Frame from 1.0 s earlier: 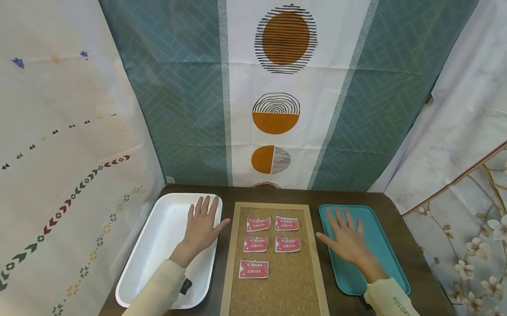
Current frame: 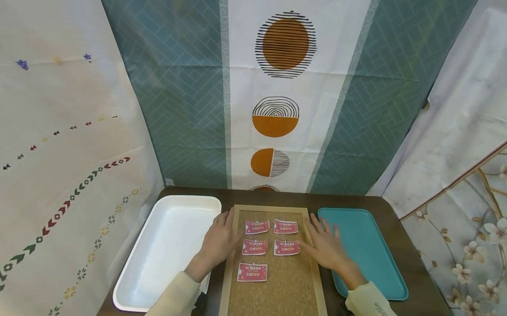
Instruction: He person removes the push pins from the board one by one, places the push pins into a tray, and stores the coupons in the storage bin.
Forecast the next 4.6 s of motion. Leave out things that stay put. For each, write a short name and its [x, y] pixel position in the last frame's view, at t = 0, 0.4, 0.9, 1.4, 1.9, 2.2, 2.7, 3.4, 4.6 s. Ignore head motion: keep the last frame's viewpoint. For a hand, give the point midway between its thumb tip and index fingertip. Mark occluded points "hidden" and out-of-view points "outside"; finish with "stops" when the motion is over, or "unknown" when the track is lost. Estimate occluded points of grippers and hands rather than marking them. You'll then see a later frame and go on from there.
left hand: [235, 221] [240, 229] [244, 237] [245, 242] [245, 245] [246, 249] [246, 254] [244, 259] [244, 266]
right hand: [300, 229] [290, 232] [283, 235] [276, 239] [268, 242] [264, 246] [259, 252] [256, 258] [251, 264]

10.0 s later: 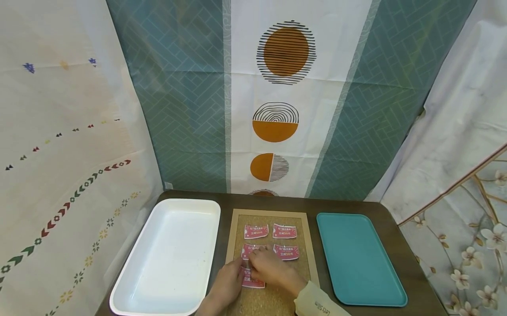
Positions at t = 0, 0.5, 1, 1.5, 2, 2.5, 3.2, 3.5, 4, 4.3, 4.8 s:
pink coupon: [251, 279] [251, 279] [251, 279] [251, 279] [250, 273] [246, 261] [238, 251] [233, 247] [224, 240] [220, 238] [211, 236]
small push pin: hidden hidden hidden hidden [255, 257] [261, 251] [272, 252] [277, 252] [286, 251] [290, 251] [299, 250]
left hand: [243, 272] [242, 271] [242, 271] [242, 271] [242, 266] [238, 256] [229, 246] [224, 243] [216, 237] [209, 236] [201, 233]
right hand: [249, 270] [249, 271] [251, 270] [250, 269] [253, 264] [260, 257] [270, 255] [275, 254] [284, 252] [288, 251] [296, 250]

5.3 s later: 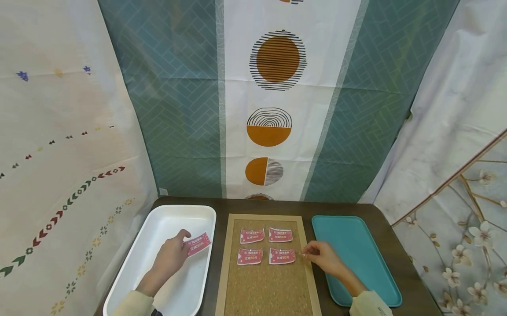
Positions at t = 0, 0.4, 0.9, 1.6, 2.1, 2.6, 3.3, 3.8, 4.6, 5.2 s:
pink coupon: [197, 244] [192, 249] [188, 249] [188, 250] [188, 254] [187, 256] stops
small push pin: [302, 255] [309, 255] [317, 254] [326, 254] [331, 257] [332, 257] hidden hidden hidden hidden
left hand: [186, 242] [183, 245] [178, 245] [178, 247] [178, 250] [177, 252] [174, 248] [186, 232] [211, 225] [223, 229]
right hand: [302, 255] [308, 256] [315, 255] [325, 256] [329, 258] [330, 259] [330, 256] [323, 249] [301, 248] [289, 244]

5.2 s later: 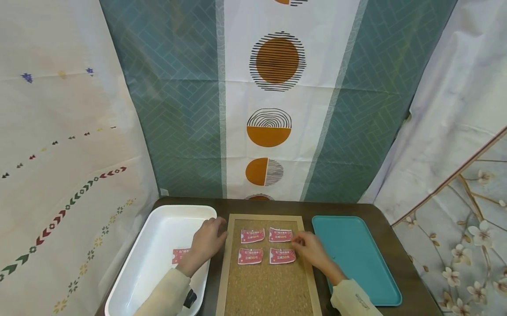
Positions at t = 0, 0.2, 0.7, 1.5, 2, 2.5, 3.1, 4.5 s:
left hand: [224, 229] [226, 232] [232, 234] [239, 241] [241, 245] [243, 246] [243, 250] [243, 252]
right hand: [290, 243] [287, 244] [281, 242] [266, 244] [260, 246] [255, 248] [249, 250] [249, 250]

